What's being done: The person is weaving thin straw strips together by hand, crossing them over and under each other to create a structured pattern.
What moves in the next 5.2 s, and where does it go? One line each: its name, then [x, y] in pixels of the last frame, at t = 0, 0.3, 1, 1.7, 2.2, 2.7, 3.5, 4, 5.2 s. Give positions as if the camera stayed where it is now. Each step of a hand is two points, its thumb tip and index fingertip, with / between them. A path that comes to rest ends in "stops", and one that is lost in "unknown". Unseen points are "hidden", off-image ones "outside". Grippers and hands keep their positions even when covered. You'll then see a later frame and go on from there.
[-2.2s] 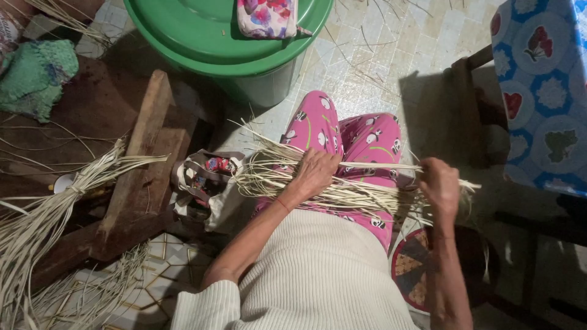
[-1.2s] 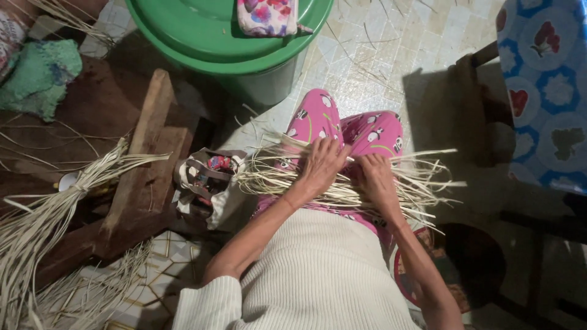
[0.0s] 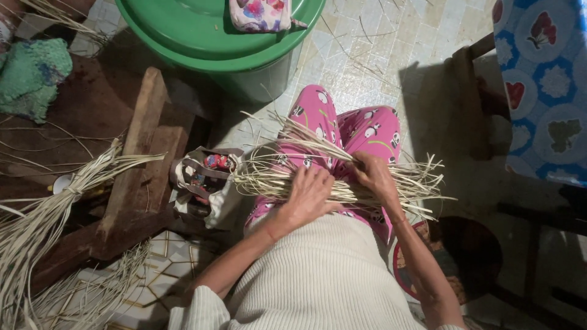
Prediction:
large looped bundle of straw strips: [339, 190] [336, 190] [333, 190] [327, 188] [323, 184] [324, 185] [328, 189] [340, 192] [329, 191]
small bunch of straw strips: [341, 153] [342, 156] [340, 154] [347, 151] [344, 152] [340, 159] [348, 150] [355, 148] [342, 171]
left hand: [340, 206]/[330, 181] [305, 171]/[307, 171] [315, 157]/[317, 151] [258, 126]/[273, 143] [265, 134]/[273, 149] [279, 139]/[281, 151] [314, 169]/[306, 165] [338, 209]/[339, 174] [330, 204]/[333, 196]
right hand: [350, 172]/[349, 165] [349, 174]/[346, 166] [348, 171]/[352, 171] [354, 163]/[359, 171] [350, 165]/[354, 167] [337, 175]/[349, 174] [349, 161]/[349, 166] [355, 157]/[359, 161] [339, 175]/[337, 170]

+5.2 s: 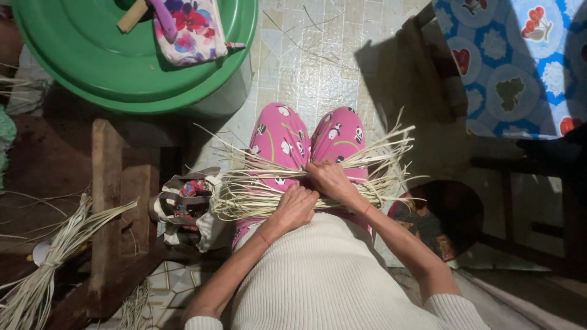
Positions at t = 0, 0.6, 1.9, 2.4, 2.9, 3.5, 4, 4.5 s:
large looped bundle of straw strips: [307, 196] [307, 197] [300, 200] [300, 200] [299, 193] [319, 166] [295, 161] [310, 158]
small bunch of straw strips: [316, 171] [313, 171] [213, 126] [133, 87] [112, 81] stops
left hand: [311, 209]/[312, 199] [313, 209]/[313, 200] [252, 109]/[255, 106] [135, 4]/[134, 13] [141, 30]/[130, 22] [315, 183]/[314, 162] [304, 152]/[305, 150] [317, 129]/[312, 127]
right hand: [314, 176]/[311, 172] [314, 178]/[311, 173] [370, 135]/[368, 130] [376, 141]/[378, 145] [316, 209]/[318, 177] [333, 156]/[331, 149] [307, 126]/[305, 119] [321, 143]/[316, 133]

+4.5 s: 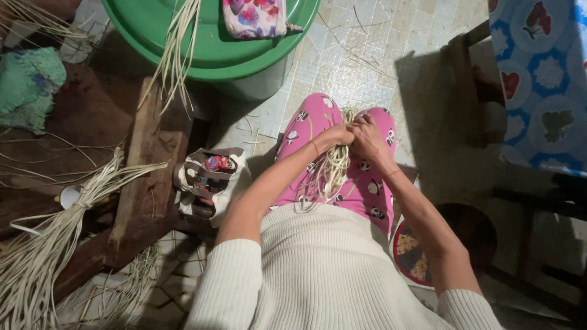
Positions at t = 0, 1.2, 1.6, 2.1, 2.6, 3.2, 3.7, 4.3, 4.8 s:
large looped bundle of straw strips: [338, 156] [345, 163] [347, 163] [351, 164] [354, 164] stops
left hand: [348, 129]/[345, 126] [318, 167]/[320, 167] [325, 182]/[329, 179] [334, 178]/[339, 183] [341, 182]/[342, 185] [341, 196]/[343, 194] [351, 199]/[351, 194] [361, 206]/[359, 198] [360, 201]/[356, 204]
right hand: [351, 143]/[348, 132] [343, 212]/[353, 188] [336, 205]/[346, 193] [347, 204]/[353, 196] [351, 201]/[358, 198] [354, 201]/[363, 196] [360, 205]/[369, 205] [360, 208]/[366, 207] [359, 208]/[360, 206]

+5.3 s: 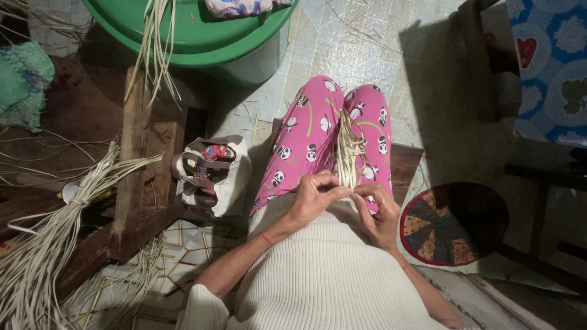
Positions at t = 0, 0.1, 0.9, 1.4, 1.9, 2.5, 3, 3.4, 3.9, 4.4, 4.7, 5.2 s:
left hand: [351, 193]/[345, 192] [351, 193]/[345, 192] [353, 193]/[347, 191] [354, 187]/[348, 189] [352, 193]/[347, 192] [349, 189]/[348, 187] [348, 186]/[345, 184] [350, 186]/[345, 188] [341, 186]/[339, 186] [347, 189]/[342, 182] [344, 186]/[342, 182] [336, 192]/[344, 191]
right hand: [351, 193]/[353, 194] [352, 193]/[353, 193] [349, 193]/[350, 193] [356, 189]/[358, 183] [352, 190]/[352, 186] [349, 187]/[350, 184] [346, 194]/[351, 189] [354, 196]/[354, 190] [342, 188]/[340, 182] [346, 181]/[348, 187] [340, 177]/[342, 180] [326, 175]/[329, 176]

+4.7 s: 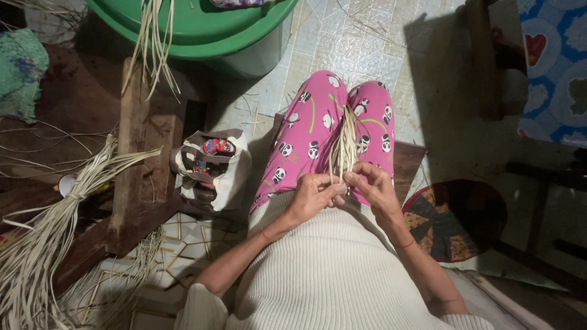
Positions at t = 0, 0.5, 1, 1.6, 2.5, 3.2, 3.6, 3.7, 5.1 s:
left hand: [347, 184]/[345, 180] [338, 190]/[346, 189] [341, 189]/[342, 194] [341, 181]/[343, 185] [338, 181]/[337, 188] [346, 182]/[345, 187] stops
right hand: [342, 175]/[345, 178] [329, 174]/[332, 174] [328, 168]/[332, 169] [336, 168]/[338, 167] [344, 170]/[346, 171] [342, 178]/[346, 179] [344, 179]/[348, 181] [345, 180]/[348, 182] [342, 174]/[345, 175]

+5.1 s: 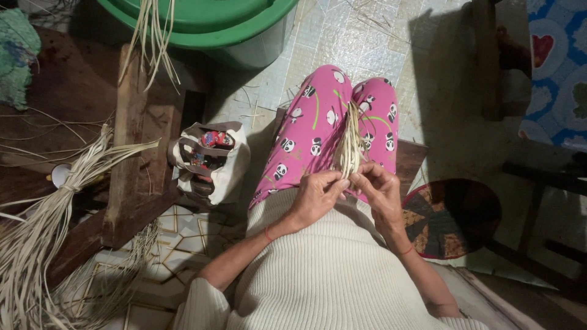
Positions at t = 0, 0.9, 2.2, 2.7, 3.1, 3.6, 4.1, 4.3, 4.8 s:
left hand: [347, 181]/[351, 187] [348, 178]/[352, 178] [355, 187]/[350, 183] [355, 190]/[351, 186] [352, 189]/[350, 187] [352, 189]/[349, 187] [352, 185]/[353, 184] [349, 182]/[349, 184] [339, 179]/[339, 187]
right hand: [349, 173]/[351, 174] [353, 169]/[355, 170] [356, 176]/[352, 177] [354, 182]/[354, 181] [355, 178]/[355, 185] [359, 177]/[358, 182] [357, 188]/[380, 144] [345, 192]/[349, 153] [343, 178]/[337, 150]

